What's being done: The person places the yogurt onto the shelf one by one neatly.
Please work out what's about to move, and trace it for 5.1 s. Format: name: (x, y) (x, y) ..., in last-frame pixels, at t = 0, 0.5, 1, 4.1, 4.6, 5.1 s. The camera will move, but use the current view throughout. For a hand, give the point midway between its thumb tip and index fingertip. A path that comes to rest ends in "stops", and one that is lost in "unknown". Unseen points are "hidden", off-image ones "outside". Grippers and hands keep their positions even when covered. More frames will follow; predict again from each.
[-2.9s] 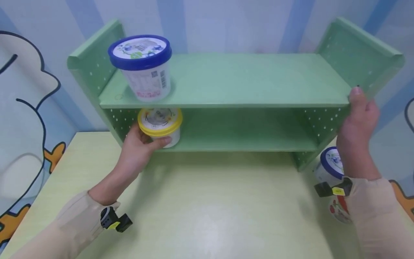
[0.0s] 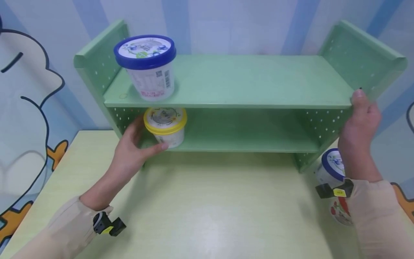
left hand: (160, 129) (158, 132) (154, 137) (119, 84) (123, 88) (122, 88)

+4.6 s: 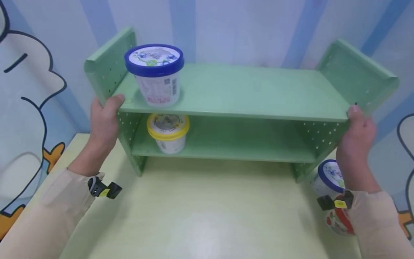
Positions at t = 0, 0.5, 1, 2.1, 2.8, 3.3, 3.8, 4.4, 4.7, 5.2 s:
right hand: (338, 108) (338, 107) (340, 110) (339, 117) (339, 123) (342, 129) (347, 133) (353, 139) (355, 143) unknown

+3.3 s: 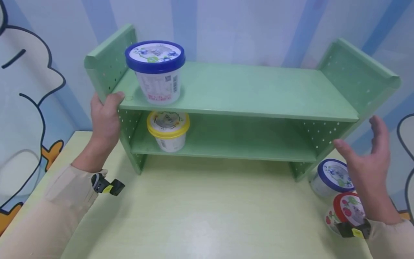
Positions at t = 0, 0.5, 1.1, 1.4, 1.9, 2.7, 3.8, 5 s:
right hand: (342, 128) (347, 133) (353, 139) (355, 143) unknown

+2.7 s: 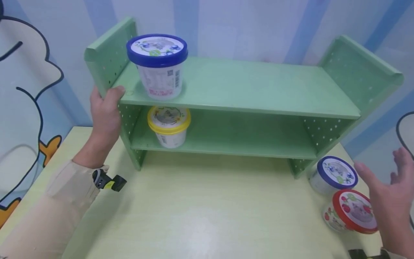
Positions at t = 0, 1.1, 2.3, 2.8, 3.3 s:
right hand: (365, 155) (367, 173) (380, 189) (375, 194) (369, 198)

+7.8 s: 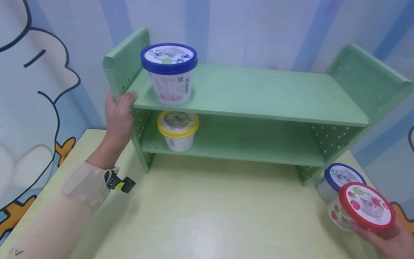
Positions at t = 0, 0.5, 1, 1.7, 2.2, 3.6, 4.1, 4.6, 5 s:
yogurt cup with red lid: (360, 207) (364, 208) (363, 205) (371, 205) (365, 201) (351, 190) (348, 188) (344, 183) (340, 179)
right hand: (348, 197) (351, 197) (352, 197) (356, 197) (352, 196) (339, 188) (337, 187) (332, 183) (329, 179)

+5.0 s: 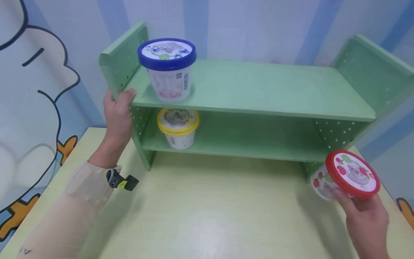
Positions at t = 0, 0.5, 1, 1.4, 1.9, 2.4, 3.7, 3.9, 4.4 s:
yogurt cup with red lid: (345, 176) (342, 172) (340, 170) (336, 166) (331, 162) (329, 158) (325, 149) (323, 147) (324, 144)
right hand: (334, 176) (331, 172) (329, 169) (324, 166) (321, 161) (318, 158) (311, 150) (310, 149) (310, 147)

